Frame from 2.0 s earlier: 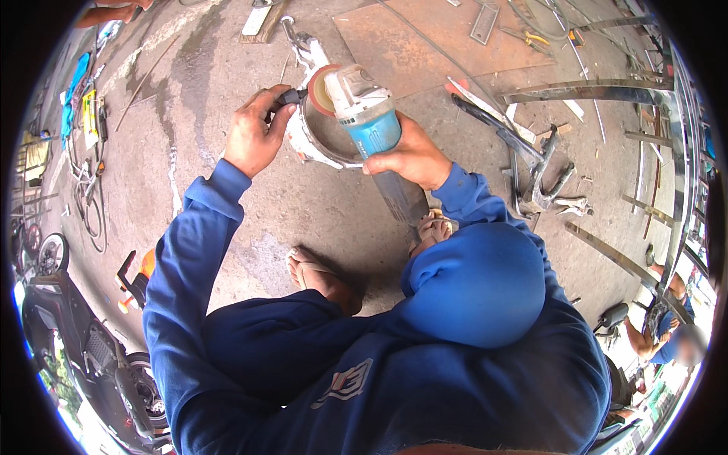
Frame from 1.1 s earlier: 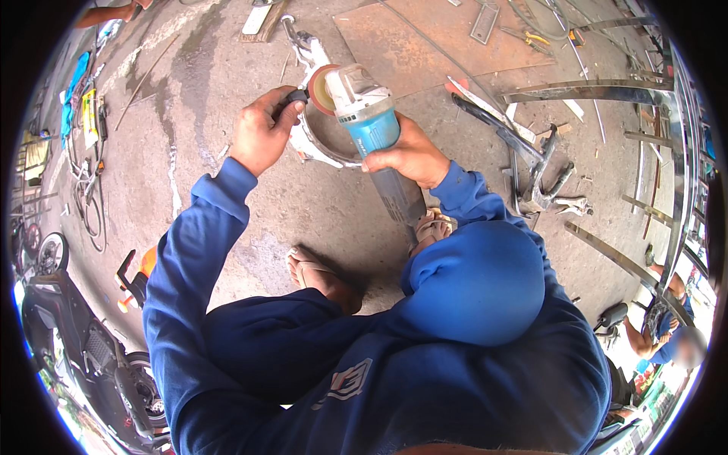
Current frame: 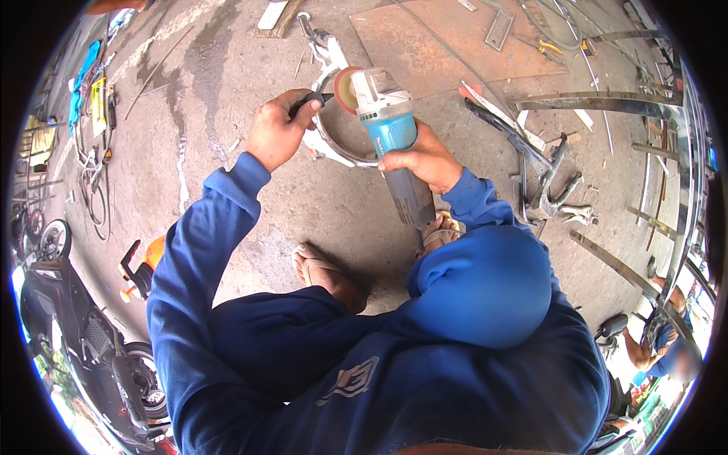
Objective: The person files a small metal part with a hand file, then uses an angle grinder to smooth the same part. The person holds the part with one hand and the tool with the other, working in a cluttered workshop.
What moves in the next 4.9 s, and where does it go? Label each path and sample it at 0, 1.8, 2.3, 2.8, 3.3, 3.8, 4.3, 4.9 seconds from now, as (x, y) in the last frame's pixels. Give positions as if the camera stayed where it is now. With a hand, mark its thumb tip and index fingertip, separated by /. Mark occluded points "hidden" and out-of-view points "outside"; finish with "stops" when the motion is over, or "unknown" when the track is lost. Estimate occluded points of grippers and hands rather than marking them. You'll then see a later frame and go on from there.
small dark metal part: (312, 101) (315, 100) (322, 104) (318, 105) (302, 101) (293, 94) (324, 101) (317, 94)
left hand: (318, 104)/(315, 100) (315, 95)/(318, 104) (318, 100)/(322, 110) (315, 99)/(322, 109) (290, 93)/(303, 96) (289, 89)/(297, 92) (325, 100)/(317, 105) (315, 91)/(316, 100)

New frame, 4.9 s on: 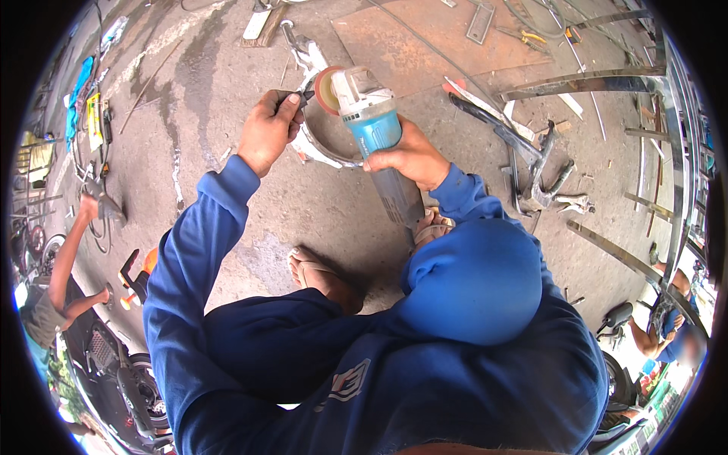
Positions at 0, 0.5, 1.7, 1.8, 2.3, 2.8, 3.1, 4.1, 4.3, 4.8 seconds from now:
blue angle grinder: (372, 125) (371, 126) (372, 128) (372, 127) (369, 130) (378, 128) (386, 125) (352, 112) stops
small dark metal part: (299, 99) (306, 106) (299, 108) (302, 110) (307, 112) (297, 108) (295, 111) (291, 107) (293, 106) (292, 98)
left hand: (296, 96)/(299, 105) (298, 99)/(304, 111) (292, 100)/(303, 114) (293, 102)/(304, 116) (300, 105)/(304, 119) (294, 105)/(298, 114) (284, 105)/(299, 111) (295, 119)/(285, 110) (298, 117)/(288, 108) (298, 111)/(288, 99)

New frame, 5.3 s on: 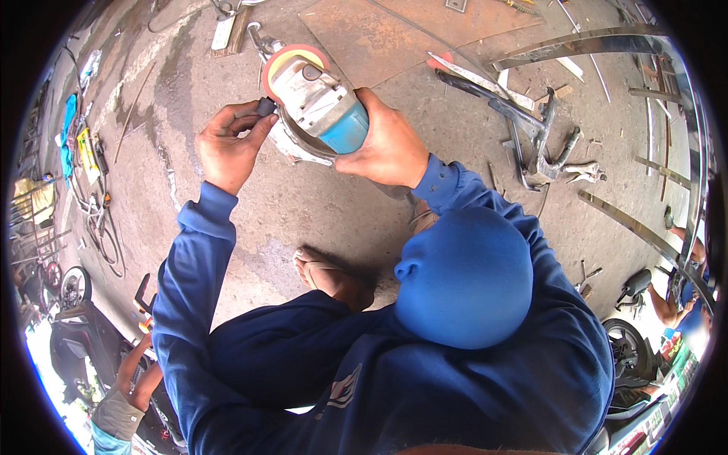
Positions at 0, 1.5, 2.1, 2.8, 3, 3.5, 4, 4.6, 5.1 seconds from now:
left hand: (270, 120)/(260, 106) (261, 115)/(255, 100) (259, 117)/(246, 99) (265, 113)/(255, 101) (270, 113)/(261, 104) (272, 110)/(261, 102) (267, 111)/(253, 99) (273, 111)/(261, 98) (272, 114)/(259, 97)

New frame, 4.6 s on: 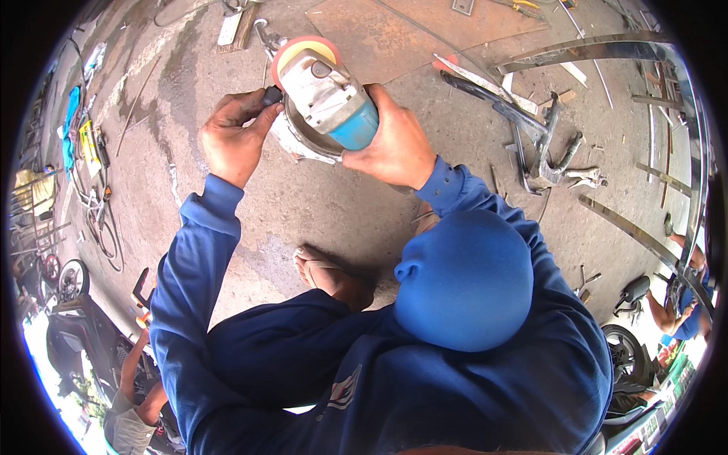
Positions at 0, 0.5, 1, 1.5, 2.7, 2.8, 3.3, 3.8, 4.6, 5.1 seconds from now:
left hand: (278, 107)/(267, 94) (277, 110)/(265, 92) (272, 109)/(258, 96) (267, 107)/(258, 91) (267, 104)/(262, 87) (268, 106)/(266, 89) (263, 102)/(257, 87) (257, 102)/(247, 84) (277, 110)/(267, 92) (270, 102)/(259, 85)

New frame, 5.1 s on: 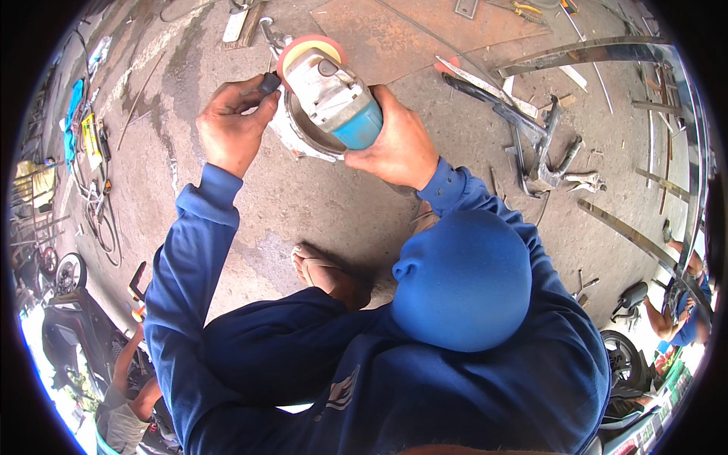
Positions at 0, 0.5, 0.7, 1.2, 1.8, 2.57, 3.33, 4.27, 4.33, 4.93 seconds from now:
small dark metal part: (270, 84) (264, 86) (269, 88) (282, 94) (270, 90) (262, 81) (274, 86) (270, 86) (272, 86) (280, 86)

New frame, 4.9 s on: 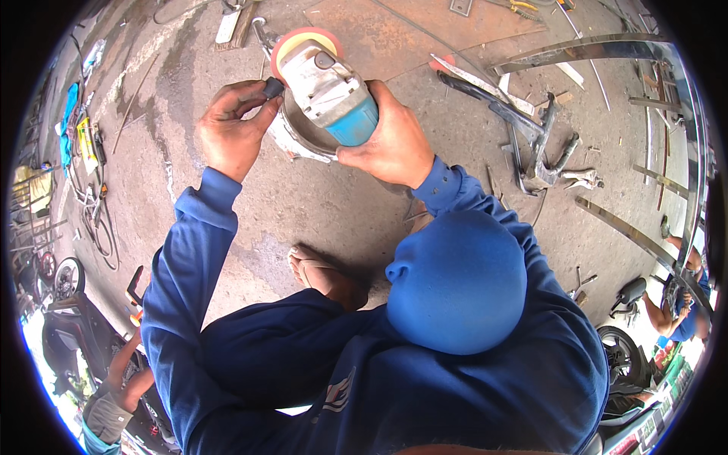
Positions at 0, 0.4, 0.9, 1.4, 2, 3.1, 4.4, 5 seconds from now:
small dark metal part: (273, 88) (272, 91) (260, 85) (270, 88) (261, 84) (258, 86) (266, 89) (272, 88)
left hand: (275, 101)/(266, 87) (275, 103)/(267, 87) (259, 96)/(251, 83) (273, 98)/(262, 88) (263, 95)/(253, 82) (259, 97)/(247, 83) (261, 100)/(254, 85) (272, 96)/(263, 87)

